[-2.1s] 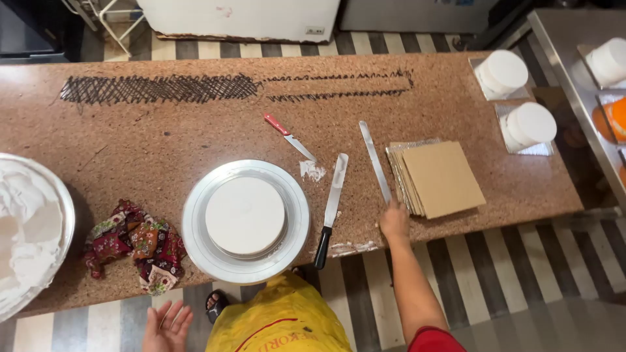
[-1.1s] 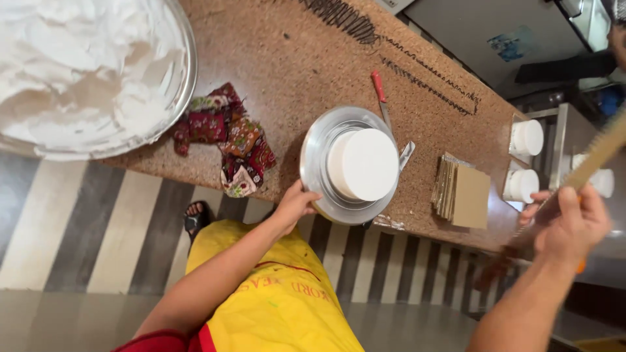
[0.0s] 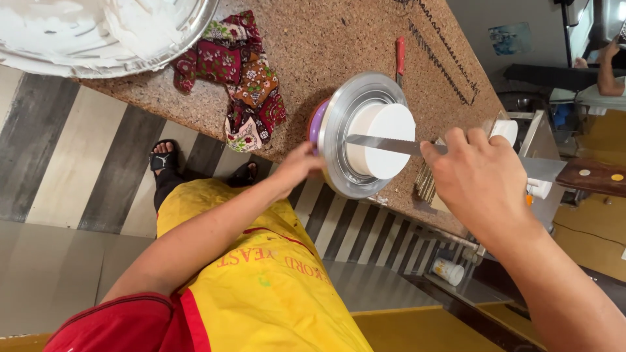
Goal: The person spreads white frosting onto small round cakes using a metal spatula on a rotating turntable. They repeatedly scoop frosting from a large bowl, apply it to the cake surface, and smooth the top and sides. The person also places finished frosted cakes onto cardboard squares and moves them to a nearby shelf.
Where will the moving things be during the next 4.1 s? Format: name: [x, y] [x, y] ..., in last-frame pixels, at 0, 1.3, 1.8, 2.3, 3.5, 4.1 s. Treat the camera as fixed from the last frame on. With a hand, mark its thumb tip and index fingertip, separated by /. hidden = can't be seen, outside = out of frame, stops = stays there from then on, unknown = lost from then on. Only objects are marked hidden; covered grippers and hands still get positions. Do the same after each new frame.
long wooden-handled knife: [489, 160] [473, 156] [467, 153] [464, 155] [166, 86] [440, 220]
metal cake turntable: [362, 136] [363, 124] [361, 121] [363, 121] [360, 131] [360, 131]
white frosted round cake: [381, 140] [382, 129] [380, 127] [382, 127] [376, 133] [376, 133]
left hand: [325, 169]/[325, 151] [323, 148]/[308, 128] [316, 148]/[314, 119] [314, 149]/[307, 120] [117, 80]/[114, 49] [237, 120]/[245, 122]
right hand: [447, 166]/[427, 143] [452, 162]/[428, 140] [449, 161]/[424, 140] [452, 161]/[426, 140] [204, 127]/[201, 102] [415, 223]/[410, 217]

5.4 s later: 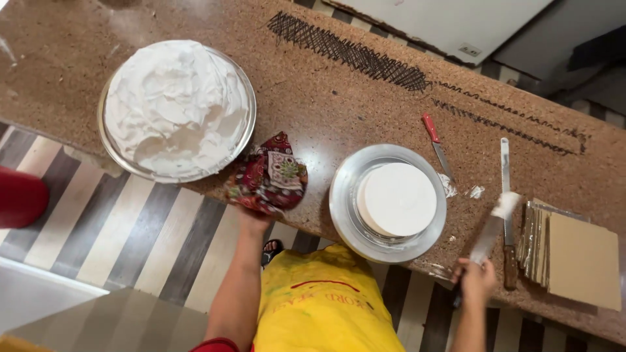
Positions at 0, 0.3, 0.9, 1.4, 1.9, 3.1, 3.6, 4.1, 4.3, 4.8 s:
black-handled metal spatula: [483, 246] [402, 248] [355, 318] outside [441, 301] outside [440, 310] [414, 276] stops
metal cake turntable: [387, 203] [387, 203] [387, 203] [387, 192] [382, 186] [384, 192] [404, 200] stops
white frosted round cake: [396, 200] [396, 200] [396, 200] [393, 186] [382, 179] [389, 188] [412, 197] stops
maroon floral cloth: [268, 178] [267, 173] [285, 175] [300, 178] stops
left hand: [241, 190]/[250, 175] [247, 175]/[268, 168] [283, 161]/[278, 161] [340, 153]/[345, 158] [369, 298]/[371, 292] [319, 167]/[327, 169] [371, 296]/[379, 290] [396, 300]/[415, 266] stops
right hand: [469, 262]/[471, 256] [400, 279]/[397, 261] [360, 334]/[360, 331] outside [437, 305]/[441, 297] outside [431, 317]/[443, 307] [409, 280]/[424, 262] stops

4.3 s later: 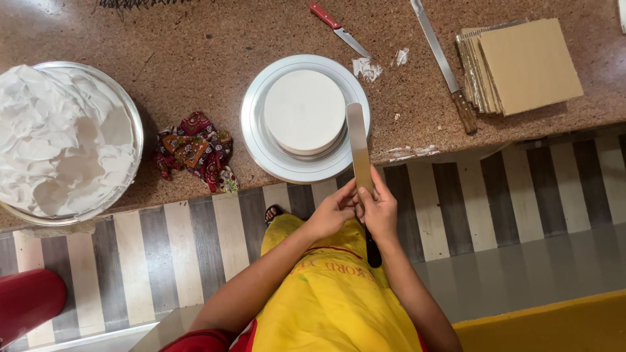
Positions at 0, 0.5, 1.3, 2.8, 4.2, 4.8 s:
black-handled metal spatula: [364, 186] [364, 184] [531, 216] [449, 245] [376, 188] [368, 185]
metal cake turntable: [305, 119] [305, 119] [313, 126] [321, 123] stops
left hand: [355, 213]/[361, 174] [355, 211]/[361, 174] [282, 158]/[269, 139] [335, 246]/[337, 243] [360, 221]/[369, 183] [355, 216]/[362, 179]
right hand: [360, 190]/[370, 166] [360, 189]/[370, 166] [525, 211]/[484, 214] [450, 249]/[459, 233] [378, 192]/[380, 180] [369, 188]/[372, 176]

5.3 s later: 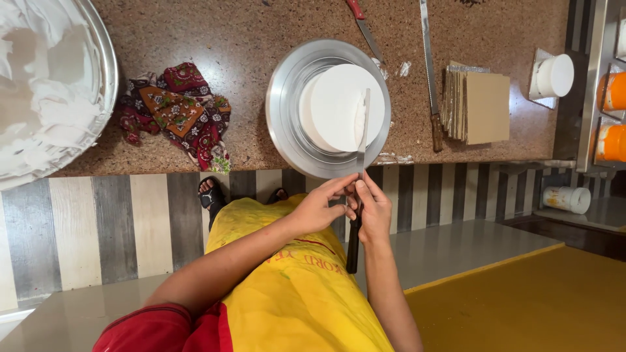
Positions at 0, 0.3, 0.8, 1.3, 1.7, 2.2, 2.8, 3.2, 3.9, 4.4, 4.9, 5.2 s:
black-handled metal spatula: [359, 180] [354, 178] [323, 198] [98, 159] [260, 219] [472, 281] [378, 218] [372, 208] [400, 222] [437, 235] [432, 243] [468, 234]
square foil-faced cardboard cake board: [487, 108] [487, 108] [487, 108] [487, 108] [487, 108] [487, 108] [487, 108] [487, 108] [487, 108] [487, 108] [468, 111] [505, 141]
left hand: [345, 209]/[359, 175] [340, 208]/[353, 172] [290, 162]/[279, 130] [199, 198]/[203, 188] [225, 166]/[236, 159] [267, 247]/[269, 247] [349, 223]/[357, 196] [344, 217]/[353, 196] [282, 185]/[280, 170] [353, 177]/[346, 169] [421, 107]/[405, 84] [425, 127]/[429, 123]
right hand: [360, 183]/[359, 170] [355, 181]/[354, 168] [335, 218]/[321, 217] [103, 175]/[87, 157] [264, 231]/[256, 222] [463, 295]/[469, 273] [374, 215]/[370, 207] [367, 205]/[362, 198] [389, 223]/[395, 203] [424, 242]/[434, 240] [420, 247]/[427, 249] [466, 238]/[460, 233]

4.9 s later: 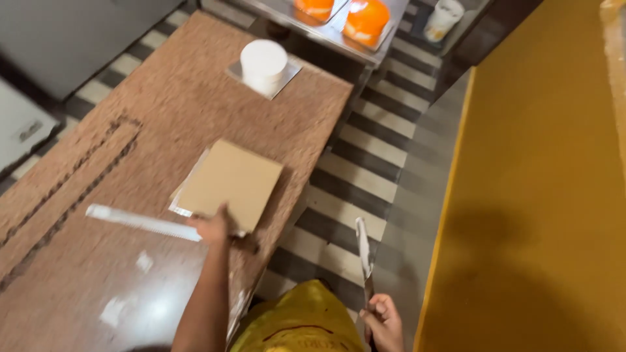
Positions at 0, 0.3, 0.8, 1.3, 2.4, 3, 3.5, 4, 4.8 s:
black-handled metal spatula: [369, 288] [370, 257] [304, 220] [314, 265] [205, 349] outside [258, 347] outside outside
square foil-faced cardboard cake board: [230, 186] [238, 217] [276, 293] outside outside outside outside outside outside
left hand: [226, 205]/[192, 214] [212, 256]/[210, 249] [259, 306]/[251, 298] outside outside outside outside outside outside
right hand: [362, 310]/[370, 302] [371, 267]/[364, 266] [312, 250]/[317, 233] [321, 273]/[324, 266] [209, 351]/[190, 344] outside [251, 349]/[237, 340] outside outside

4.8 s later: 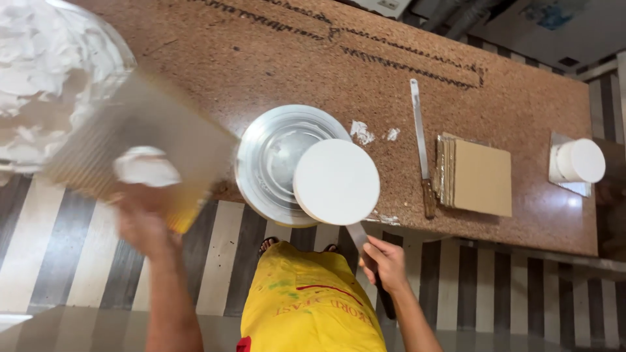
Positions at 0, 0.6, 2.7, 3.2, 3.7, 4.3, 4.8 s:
black-handled metal spatula: [361, 242] [488, 323] hidden outside [576, 316] [407, 215] [382, 226]
metal cake turntable: [291, 164] [291, 164] [291, 164] [291, 164] [291, 164] [326, 180] [329, 183]
white frosted round cake: [336, 182] [511, 252] hidden hidden hidden hidden hidden
square foil-faced cardboard cake board: [140, 149] [475, 251] hidden hidden hidden hidden hidden
left hand: [112, 198]/[131, 187] [440, 221]/[442, 238] [575, 181]/[577, 187] unknown
right hand: [367, 245]/[361, 237] [498, 324]/[487, 312] unknown

